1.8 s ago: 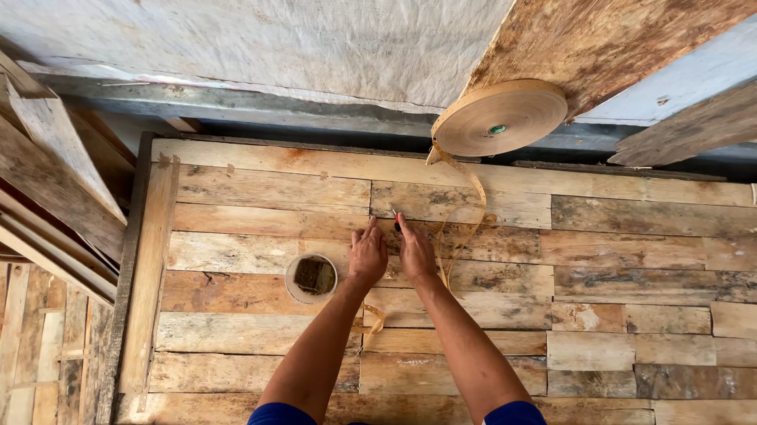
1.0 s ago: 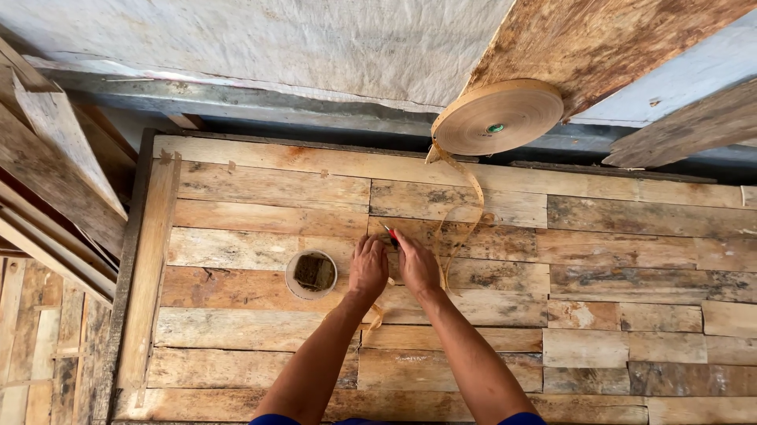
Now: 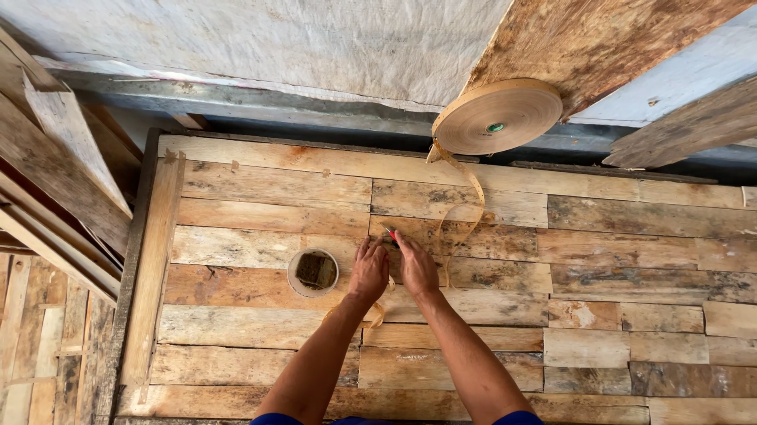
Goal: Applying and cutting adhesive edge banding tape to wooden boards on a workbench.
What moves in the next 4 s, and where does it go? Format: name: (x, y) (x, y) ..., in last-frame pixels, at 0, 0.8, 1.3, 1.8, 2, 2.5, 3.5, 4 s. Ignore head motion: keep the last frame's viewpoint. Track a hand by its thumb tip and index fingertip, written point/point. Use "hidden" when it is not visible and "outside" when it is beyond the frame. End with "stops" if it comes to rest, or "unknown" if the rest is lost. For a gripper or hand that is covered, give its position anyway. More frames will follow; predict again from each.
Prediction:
red utility knife: (393, 235) (392, 237) (411, 237) (415, 260) (426, 267) (435, 271) (432, 283) (432, 283)
long strip of tan tape: (377, 313) (377, 313) (376, 312) (376, 306) (371, 313) (357, 319) (344, 282) (328, 272)
left hand: (386, 257)/(385, 254) (384, 258)/(382, 256) (378, 255)/(379, 253) (373, 276)/(374, 269) (366, 290)/(369, 287) (346, 305)/(345, 301) (326, 294)/(330, 294) (322, 274)/(320, 277)
right hand: (408, 251)/(399, 230) (407, 251)/(396, 231) (410, 242)/(413, 240) (415, 259)/(423, 254) (426, 266)/(435, 263) (429, 278)/(440, 271) (364, 260)/(363, 262) (334, 261)/(354, 240)

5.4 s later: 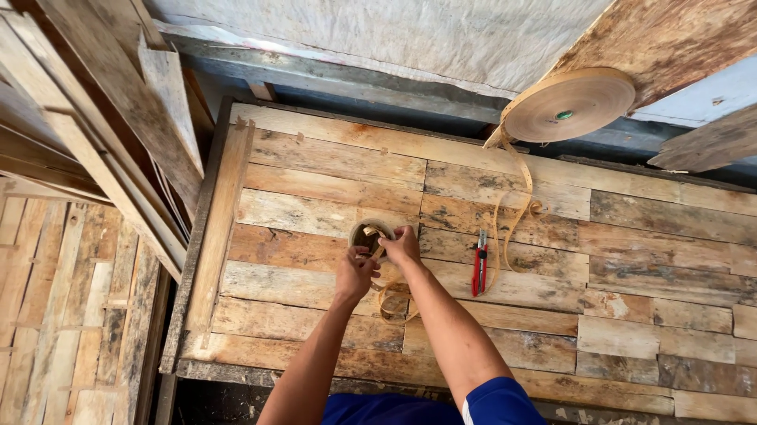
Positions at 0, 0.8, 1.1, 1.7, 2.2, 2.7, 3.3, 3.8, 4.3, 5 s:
long strip of tan tape: (377, 251) (370, 266) (371, 264) (374, 270) (378, 271) (413, 262) (435, 214) (430, 198) stops
left hand: (374, 257)/(368, 252) (356, 296)/(357, 294) (355, 299)/(357, 298) (357, 306)/(357, 307) (360, 308)/(361, 308) (397, 299)/(398, 304) (426, 251)/(425, 252) (426, 229)/(424, 230) (415, 225)/(411, 225) (423, 225)/(420, 225)
right hand: (379, 239)/(396, 232) (379, 233)/(391, 232) (382, 229)/(390, 233) (389, 237)/(396, 237) (394, 241)/(396, 241) (428, 227)/(431, 228) (444, 177)/(446, 181) (434, 160)/(437, 161) stops

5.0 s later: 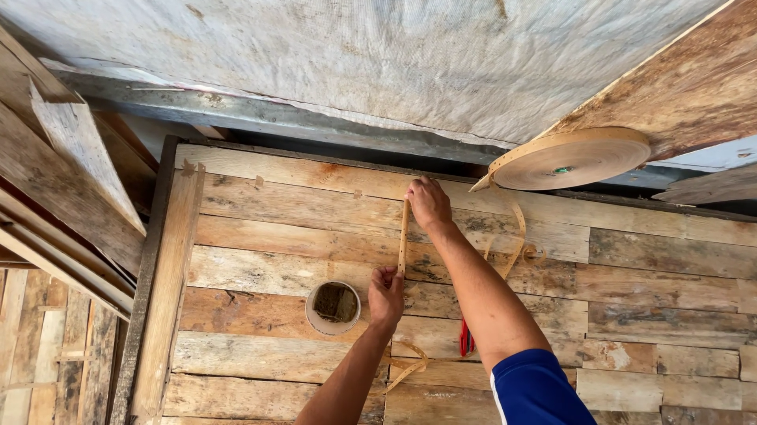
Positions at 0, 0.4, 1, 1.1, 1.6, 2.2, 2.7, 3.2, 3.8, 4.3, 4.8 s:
right hand: (407, 194)/(411, 194) (407, 195)/(411, 195) (408, 194)/(414, 188) (413, 191)/(417, 186) (407, 193)/(419, 195) (404, 195)/(420, 198) (402, 201)/(420, 198) (401, 208)/(418, 197) (400, 216)/(417, 200) (399, 222)/(416, 201) (399, 227)/(416, 201)

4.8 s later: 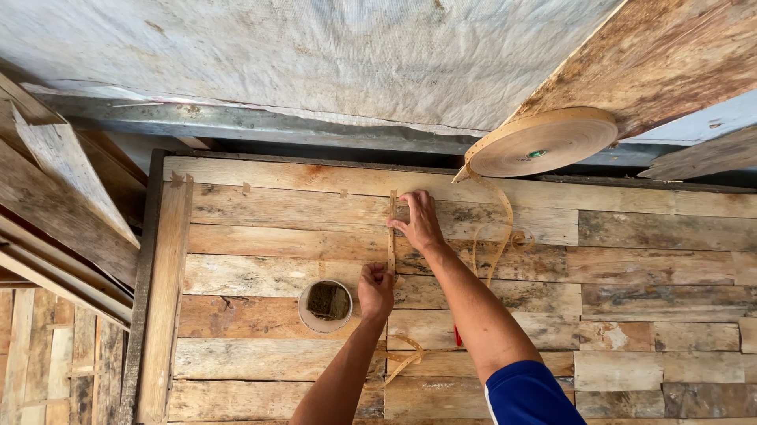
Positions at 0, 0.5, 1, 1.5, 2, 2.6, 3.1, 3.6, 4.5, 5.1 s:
left hand: (390, 270)/(383, 268) (390, 270)/(382, 266) (390, 270)/(383, 268) (390, 270)/(384, 266) (389, 269)/(386, 264) (391, 265)/(390, 267) (410, 272)/(410, 271) (392, 273)/(387, 267) (385, 266)/(383, 258) (377, 252)/(376, 255)
right hand: (387, 225)/(402, 198) (387, 232)/(401, 199) (386, 238)/(399, 202) (386, 254)/(397, 203) (387, 242)/(399, 200) (385, 250)/(396, 194) (384, 249)/(397, 181) (384, 244)/(398, 192) (387, 222)/(392, 192) (394, 198)/(410, 194)

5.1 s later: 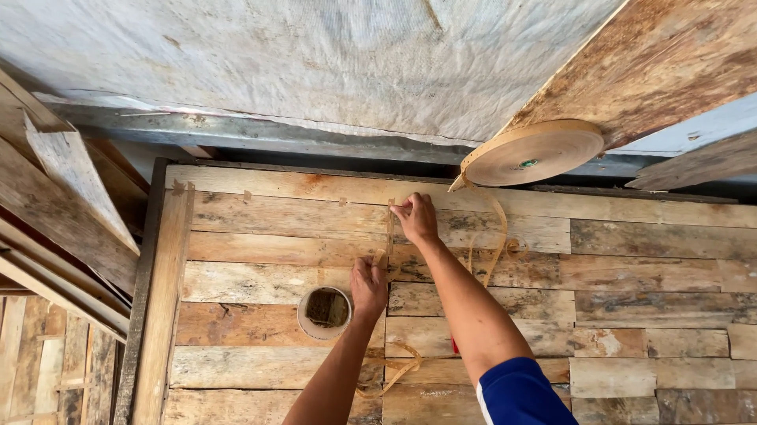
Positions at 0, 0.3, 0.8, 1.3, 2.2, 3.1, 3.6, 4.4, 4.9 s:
short strip of tan tape: hidden (365, 359) (365, 362) (363, 365) (372, 318) (340, 314) (342, 305) (323, 318) (318, 321)
left hand: (376, 261)/(375, 265) (372, 245)/(370, 243) (363, 238)/(360, 238) (370, 268)/(372, 270) (370, 328)/(367, 323) (330, 329)/(326, 327) (332, 316)/(325, 317) (314, 329)/(312, 318) (303, 332)/(304, 328)
right hand: (392, 208)/(408, 205) (388, 215)/(408, 209) (383, 242)/(406, 227) (384, 260)/(399, 235) (375, 319)/(375, 317) (338, 314)/(354, 303) (330, 308)/(363, 282) (338, 299)/(362, 290) (347, 305)/(350, 302)

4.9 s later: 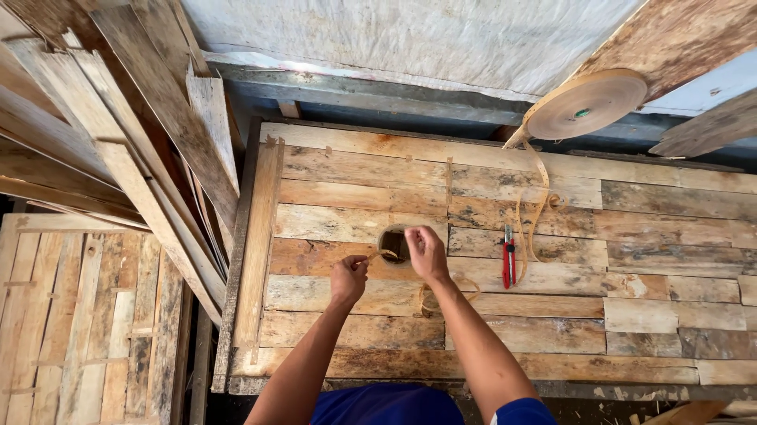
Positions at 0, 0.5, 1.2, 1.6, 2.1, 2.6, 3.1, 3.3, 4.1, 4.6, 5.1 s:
short strip of tan tape: (378, 253) (374, 248) (347, 216) (349, 202) stops
left hand: (367, 260)/(366, 259) (359, 262)/(360, 263) (339, 233)/(342, 239) (345, 218)/(348, 223) (349, 214)/(353, 219) stops
right hand: (408, 232)/(409, 233) (391, 250)/(393, 248) (351, 200)/(354, 200) (351, 185)/(353, 186) (354, 183)/(357, 183) (356, 183)/(358, 183) (355, 184)/(361, 180) (354, 179)/(362, 178) (352, 186)/(367, 177) stops

